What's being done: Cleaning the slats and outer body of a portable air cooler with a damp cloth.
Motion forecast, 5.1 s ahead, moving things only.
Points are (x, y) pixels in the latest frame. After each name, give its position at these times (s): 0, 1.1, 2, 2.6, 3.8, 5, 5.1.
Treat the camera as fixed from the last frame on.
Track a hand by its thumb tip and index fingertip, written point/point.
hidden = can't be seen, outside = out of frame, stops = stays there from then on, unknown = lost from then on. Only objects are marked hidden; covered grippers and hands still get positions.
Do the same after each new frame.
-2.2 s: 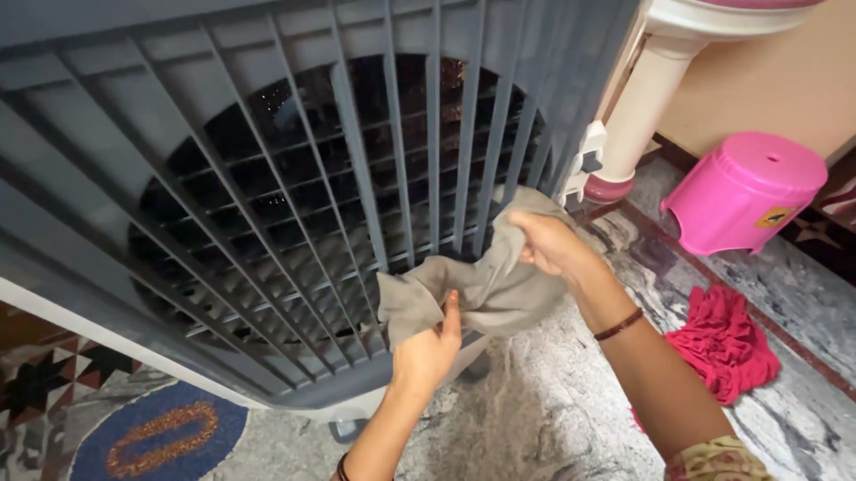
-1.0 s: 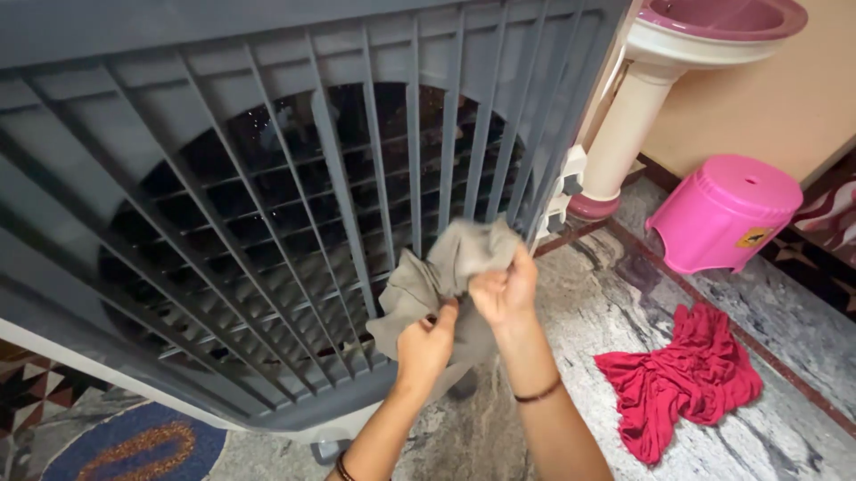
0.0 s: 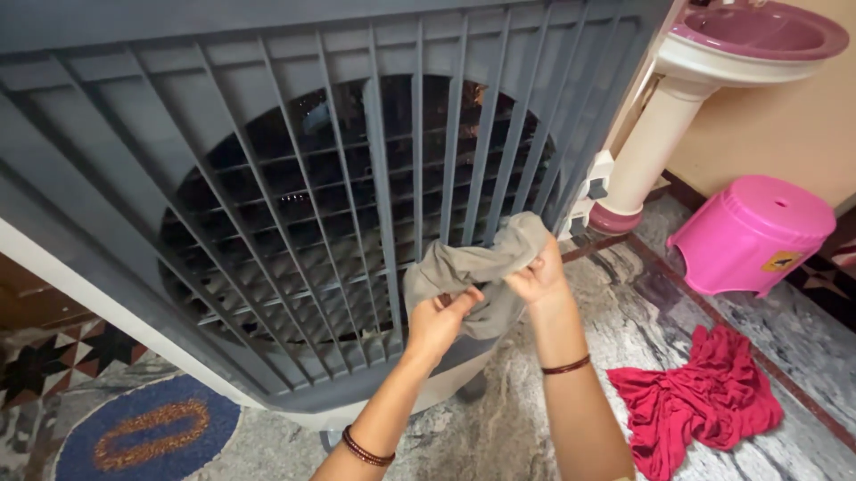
grey cleaning cloth: (475, 270) (480, 269) (454, 284) (434, 271) (447, 271) (441, 263) (438, 267)
left hand: (473, 294)/(479, 297) (481, 303)/(484, 306) (460, 313)/(453, 284) (445, 297)/(436, 279) (458, 271)/(449, 273) (447, 271)/(443, 270) (441, 278)/(441, 270)
right hand: (527, 219)/(534, 239) (500, 237)/(506, 252) (496, 249)/(477, 244) (478, 232)/(484, 249) (468, 268)/(477, 278) (459, 253)/(460, 269) (454, 253)/(455, 270)

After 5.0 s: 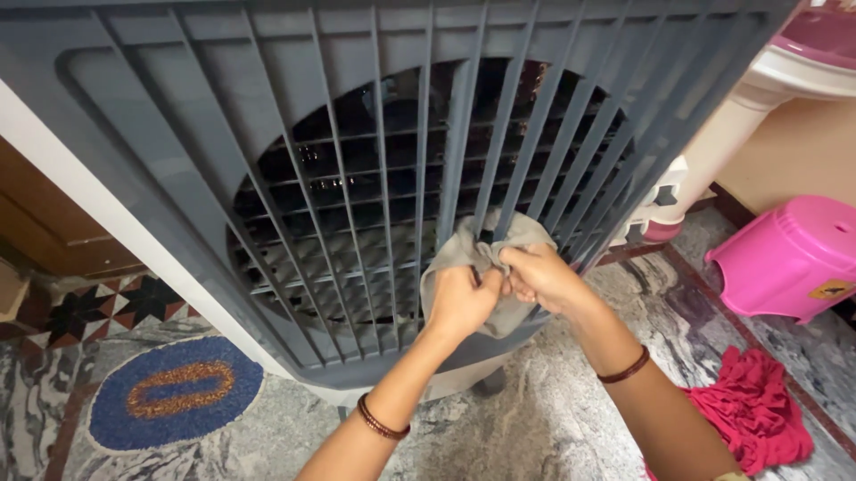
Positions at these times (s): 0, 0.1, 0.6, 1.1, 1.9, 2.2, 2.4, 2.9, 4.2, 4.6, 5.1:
grey cleaning cloth: (484, 261) (482, 264) (469, 274) (433, 279) (453, 296) (488, 281) (480, 276) (427, 286) (419, 284) (412, 287) (412, 272)
left hand: (493, 270)/(488, 268) (487, 275)/(486, 267) (474, 303)/(463, 272) (446, 302)/(431, 261) (448, 315)/(443, 283) (476, 312)/(469, 283) (482, 309)/(468, 312) (436, 299)/(428, 253) (446, 314)/(435, 314) (429, 303)/(422, 286) (439, 293)/(431, 305)
right hand: (502, 253)/(501, 270) (498, 253)/(497, 269) (496, 260)/(489, 277) (475, 266)/(458, 270) (500, 296)/(492, 304) (500, 278)/(496, 285) (491, 268)/(498, 285) (482, 271)/(487, 291) (438, 263)/(450, 281) (441, 258)/(443, 273) (436, 260)/(440, 279)

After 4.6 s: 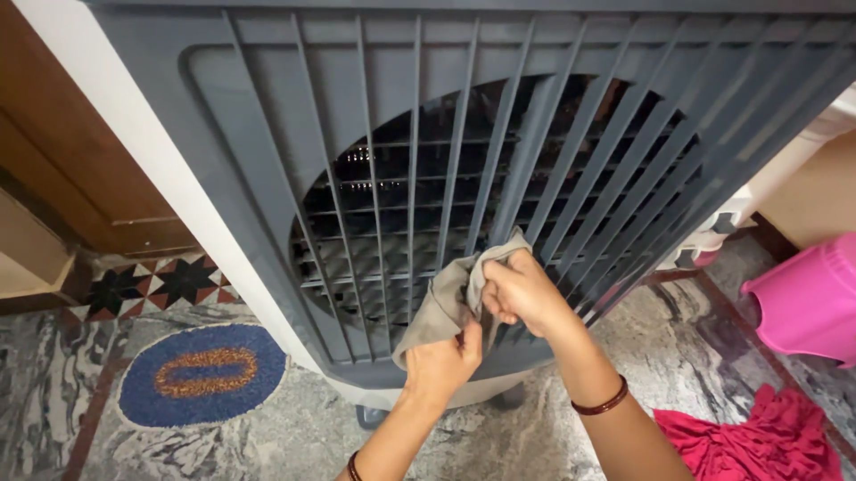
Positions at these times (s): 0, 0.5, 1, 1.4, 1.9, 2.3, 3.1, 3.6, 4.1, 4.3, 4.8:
grey cleaning cloth: (455, 294) (454, 278) (460, 295) (427, 296) (425, 298) (443, 338) (451, 342) (408, 293) (421, 301) (418, 297) (414, 297)
left hand: (472, 312)/(466, 293) (478, 302)/(469, 313) (461, 326)/(448, 295) (432, 318)/(424, 296) (431, 327)/(427, 308) (409, 359)/(403, 344) (300, 367)/(331, 337) (421, 320)/(408, 321) (409, 297)/(430, 290) (393, 285)/(403, 284) (395, 286)/(419, 274)
right hand: (486, 267)/(487, 283) (480, 268)/(483, 288) (478, 303)/(473, 298) (449, 276)/(452, 283) (450, 277)/(447, 284) (477, 327)/(480, 310) (579, 307)/(549, 278) (415, 290)/(419, 281) (423, 270)/(421, 283) (426, 260)/(434, 266) (417, 269)/(417, 282)

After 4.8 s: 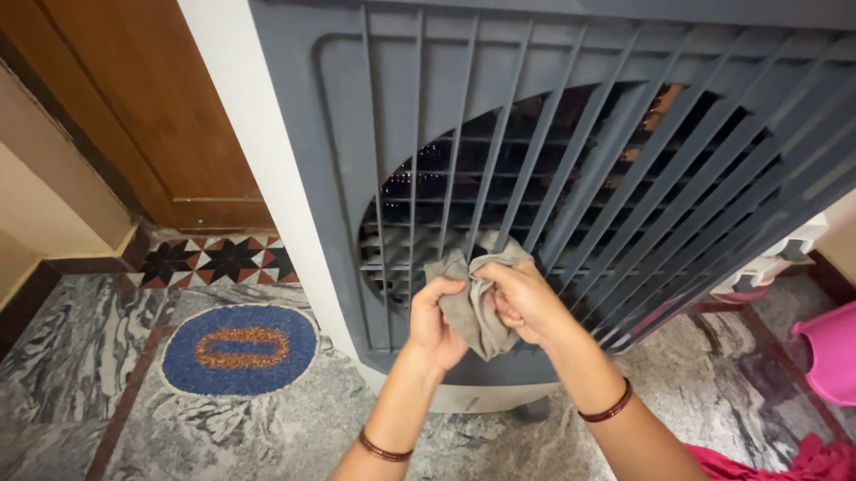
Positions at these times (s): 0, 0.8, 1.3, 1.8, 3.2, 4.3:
grey cleaning cloth: (475, 297) (461, 313) (451, 293) (447, 289) (443, 283) (412, 280)
left hand: (457, 284)/(482, 276) (434, 318)/(435, 303) (434, 290)/(427, 276) (428, 289)/(420, 282) (439, 281)/(442, 274) (399, 273)/(404, 263)
right hand: (482, 270)/(480, 282) (486, 302)/(493, 272) (464, 270)/(463, 285) (461, 271)/(456, 279) (447, 262)/(446, 280) (406, 257)/(409, 269)

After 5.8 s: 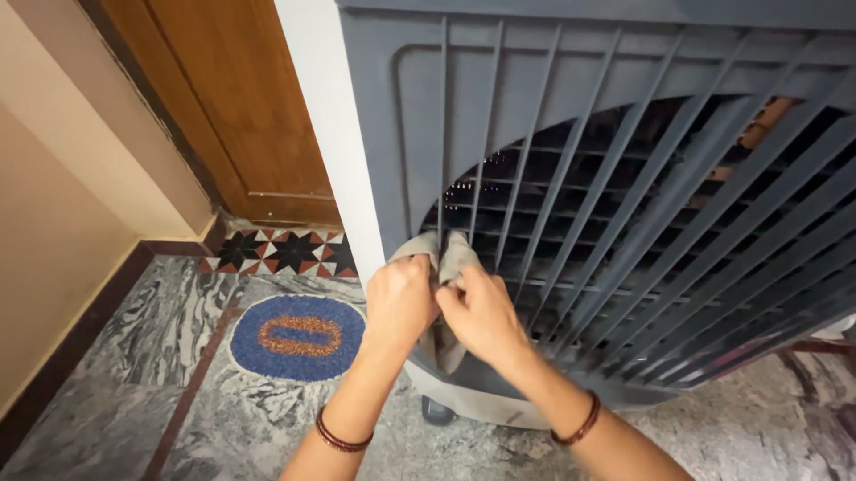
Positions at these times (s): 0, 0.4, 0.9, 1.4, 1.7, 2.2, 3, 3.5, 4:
grey cleaning cloth: (439, 267) (425, 274) (426, 279) (453, 308) (449, 315) (434, 271) (416, 265) (436, 260) (422, 268)
left hand: (438, 282)/(422, 277) (429, 299)/(415, 310) (420, 315)/(411, 325) (463, 321)/(447, 330) (442, 332)/(434, 330) (426, 297)/(431, 292) (421, 285)/(430, 283) (429, 282)/(438, 290) (429, 273)/(434, 294)
right hand: (446, 286)/(458, 289) (424, 283)/(439, 257) (426, 294)/(446, 300) (506, 310)/(488, 307) (521, 302)/(501, 296) (431, 257)/(455, 265) (419, 243)/(432, 240) (444, 257)/(456, 262) (432, 216)/(451, 222)

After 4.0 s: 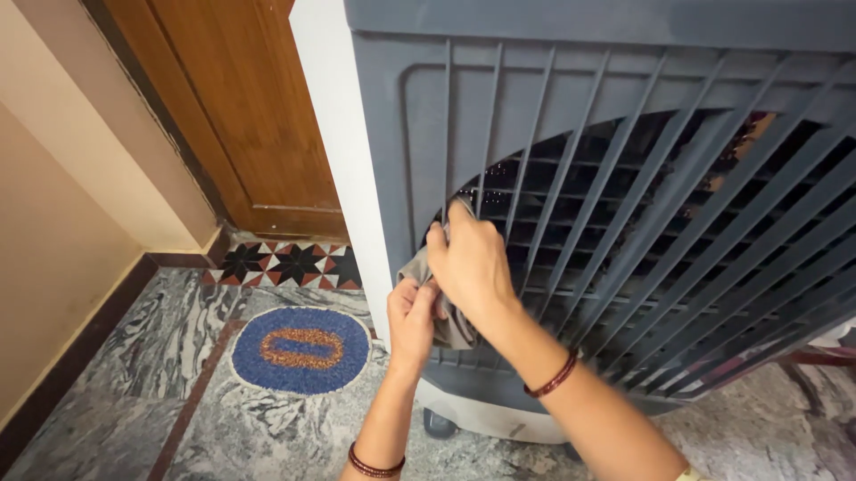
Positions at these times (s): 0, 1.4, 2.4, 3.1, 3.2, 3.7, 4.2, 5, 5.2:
grey cleaning cloth: (425, 274) (455, 314) (443, 281) (490, 327) (504, 339) (522, 316) (549, 317) stops
left hand: (432, 279)/(437, 299) (438, 316)/(440, 303) (443, 308)/(439, 311) (456, 335)/(457, 329) (470, 338)/(473, 329) (510, 304)/(493, 324) (527, 300)/(520, 306) (521, 288)/(512, 288) (527, 278)/(514, 265)
right hand: (435, 225)/(452, 231) (473, 318)/(477, 299) (464, 271)/(489, 242) (509, 335)/(511, 317) (530, 342)/(538, 315) (545, 272)/(568, 246) (556, 271)/(530, 246) (591, 286)/(610, 258) (575, 287)/(608, 258)

